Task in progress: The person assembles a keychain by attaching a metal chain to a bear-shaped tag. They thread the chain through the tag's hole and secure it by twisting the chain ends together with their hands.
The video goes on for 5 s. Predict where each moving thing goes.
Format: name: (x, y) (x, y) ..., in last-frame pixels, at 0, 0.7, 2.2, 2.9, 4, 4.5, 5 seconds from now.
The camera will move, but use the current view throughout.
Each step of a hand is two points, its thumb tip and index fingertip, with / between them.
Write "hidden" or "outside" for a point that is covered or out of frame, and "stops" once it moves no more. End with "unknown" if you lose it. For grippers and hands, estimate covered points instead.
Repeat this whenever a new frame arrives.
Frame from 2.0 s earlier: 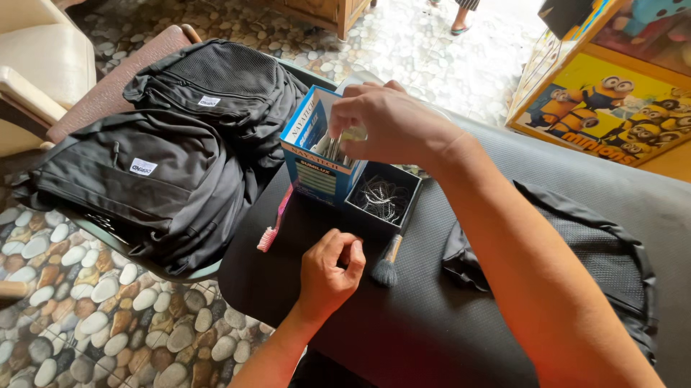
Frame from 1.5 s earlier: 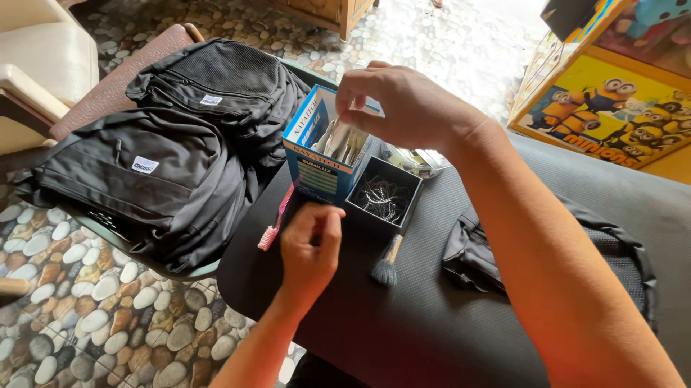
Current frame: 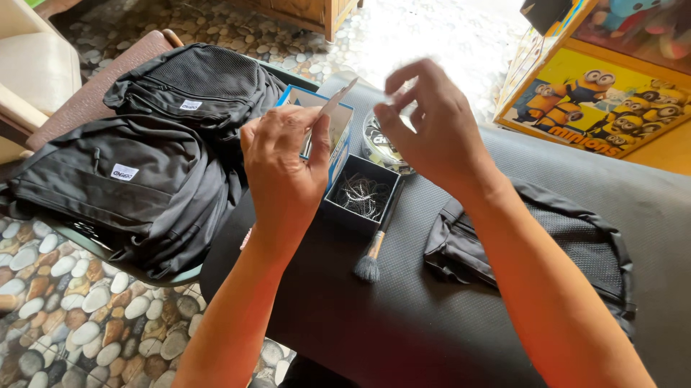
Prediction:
bear-shaped tag: (334, 102) (343, 116) (533, 280) (632, 365) (587, 370) stops
thin metal ball chain: hidden hidden (680, 319) outside hidden hidden hidden
black zippered pouch with mesh pocket: (545, 250) (545, 250) (545, 250) (545, 250) (619, 271) (595, 271) (603, 270)
left hand: (325, 119)/(324, 115) (336, 135)/(333, 126) (517, 278)/(527, 280) (586, 323)/(607, 314) (571, 285)/(561, 278) (581, 314)/(578, 315) (649, 343)/(627, 328)
right hand: (384, 110)/(387, 89) (357, 193)/(362, 195) outside/(685, 282) (671, 379)/(656, 385) (622, 353)/(633, 366) (621, 348)/(608, 349) (630, 344)/(616, 340)

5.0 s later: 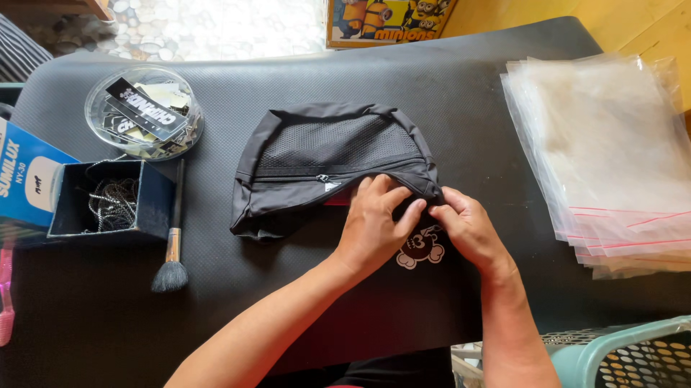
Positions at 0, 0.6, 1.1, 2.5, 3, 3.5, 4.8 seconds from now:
thin metal ball chain: hidden hidden hidden hidden hidden (375, 236) (297, 243)
left hand: (424, 203)/(412, 197) (410, 206)/(404, 205) (407, 199)/(406, 199) (262, 211)/(244, 186) (273, 223)/(251, 190) (271, 222)/(258, 221) (272, 218)/(266, 220)
right hand: (429, 207)/(423, 208) (422, 207)/(430, 210) (426, 206)/(431, 214) (306, 235)/(313, 228) (311, 219)/(318, 193) (400, 205)/(383, 185) (312, 219)/(302, 220)

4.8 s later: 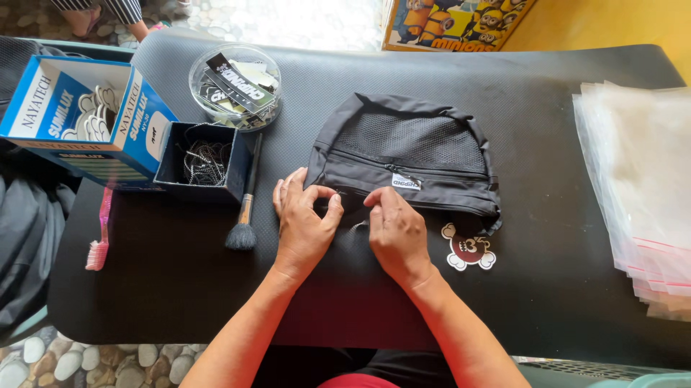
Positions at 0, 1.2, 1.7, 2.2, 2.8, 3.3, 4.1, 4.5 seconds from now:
thin metal ball chain: (361, 224) hidden hidden (359, 230) (366, 223) (372, 248) (340, 191) (336, 192)
left hand: (339, 198)/(332, 199) (338, 197)/(335, 192) (341, 205)/(337, 190) (330, 191)/(328, 195) (326, 186)/(324, 191) stops
right hand: (378, 204)/(368, 204) (349, 192)/(350, 188) (348, 203)/(341, 193) (359, 200)/(350, 193) (361, 197)/(363, 190) (353, 198)/(361, 182) (354, 194)/(349, 189) (342, 197)/(344, 195)

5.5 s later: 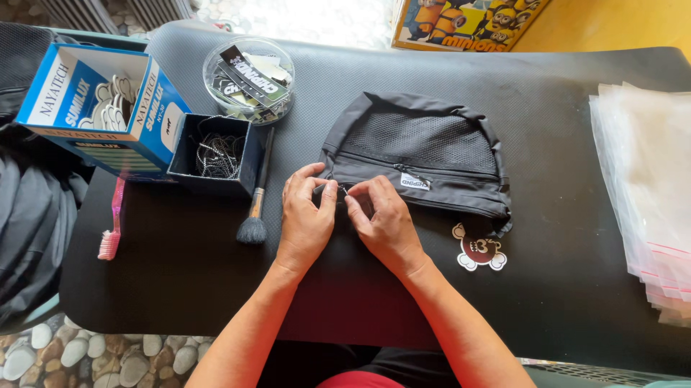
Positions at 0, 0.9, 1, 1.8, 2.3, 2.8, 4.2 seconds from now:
left hand: (334, 184)/(331, 189) (332, 182)/(328, 190) (332, 182)/(328, 190) (341, 198)/(340, 195) (342, 198)/(342, 197) (344, 204)/(340, 200) (332, 196)/(332, 190)
right hand: (348, 198)/(350, 193) (346, 193)/(350, 192) (346, 193)/(350, 191) (347, 192)/(341, 186) (349, 196)/(345, 191) (362, 192)/(360, 189) (357, 192)/(357, 181)

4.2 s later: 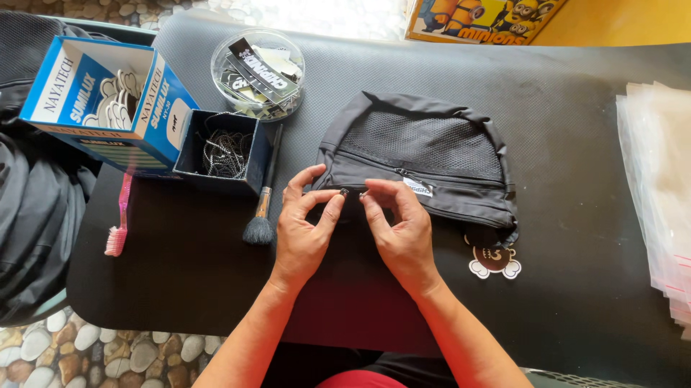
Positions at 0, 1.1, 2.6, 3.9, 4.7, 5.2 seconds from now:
thin metal ball chain: (362, 194) (366, 178) (372, 183) hidden hidden hidden
left hand: (340, 199)/(341, 193) (352, 163)/(345, 164) (366, 176)/(363, 179) (373, 179)/(372, 182) (373, 185)/(374, 190) (372, 198)/(369, 203)
right hand: (367, 196)/(367, 185) (379, 181)/(377, 177) (375, 188)/(379, 187) (388, 190)/(413, 190) (382, 189)/(391, 172) (377, 194)/(379, 178)

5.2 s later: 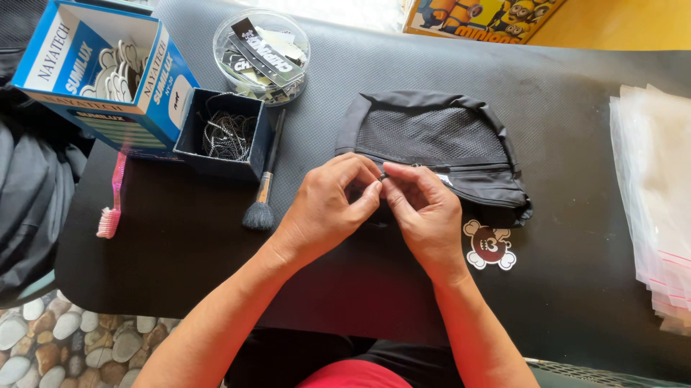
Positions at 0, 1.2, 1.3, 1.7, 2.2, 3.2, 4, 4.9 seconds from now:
bear-shaped tag: (489, 245) (489, 245) (489, 245) (489, 245) (489, 245) (489, 245) (492, 253) (427, 251)
thin metal ball chain: hidden (358, 229) (357, 221) (356, 217) (355, 208) (385, 214) (385, 197) (372, 209)
left hand: (380, 185)/(377, 190) (356, 148)/(353, 134) (358, 153)/(354, 137) (363, 233)/(363, 229) (368, 240)/(369, 239) (371, 208)/(376, 202) (372, 202)/(374, 207) (346, 223)/(351, 211)
right hand: (384, 181)/(387, 165) (353, 191)/(355, 178) (350, 186)/(350, 172) (369, 215)/(351, 203) (362, 219)/(358, 205) (429, 227)/(435, 215) (481, 259)/(517, 253) (435, 249)/(438, 228)

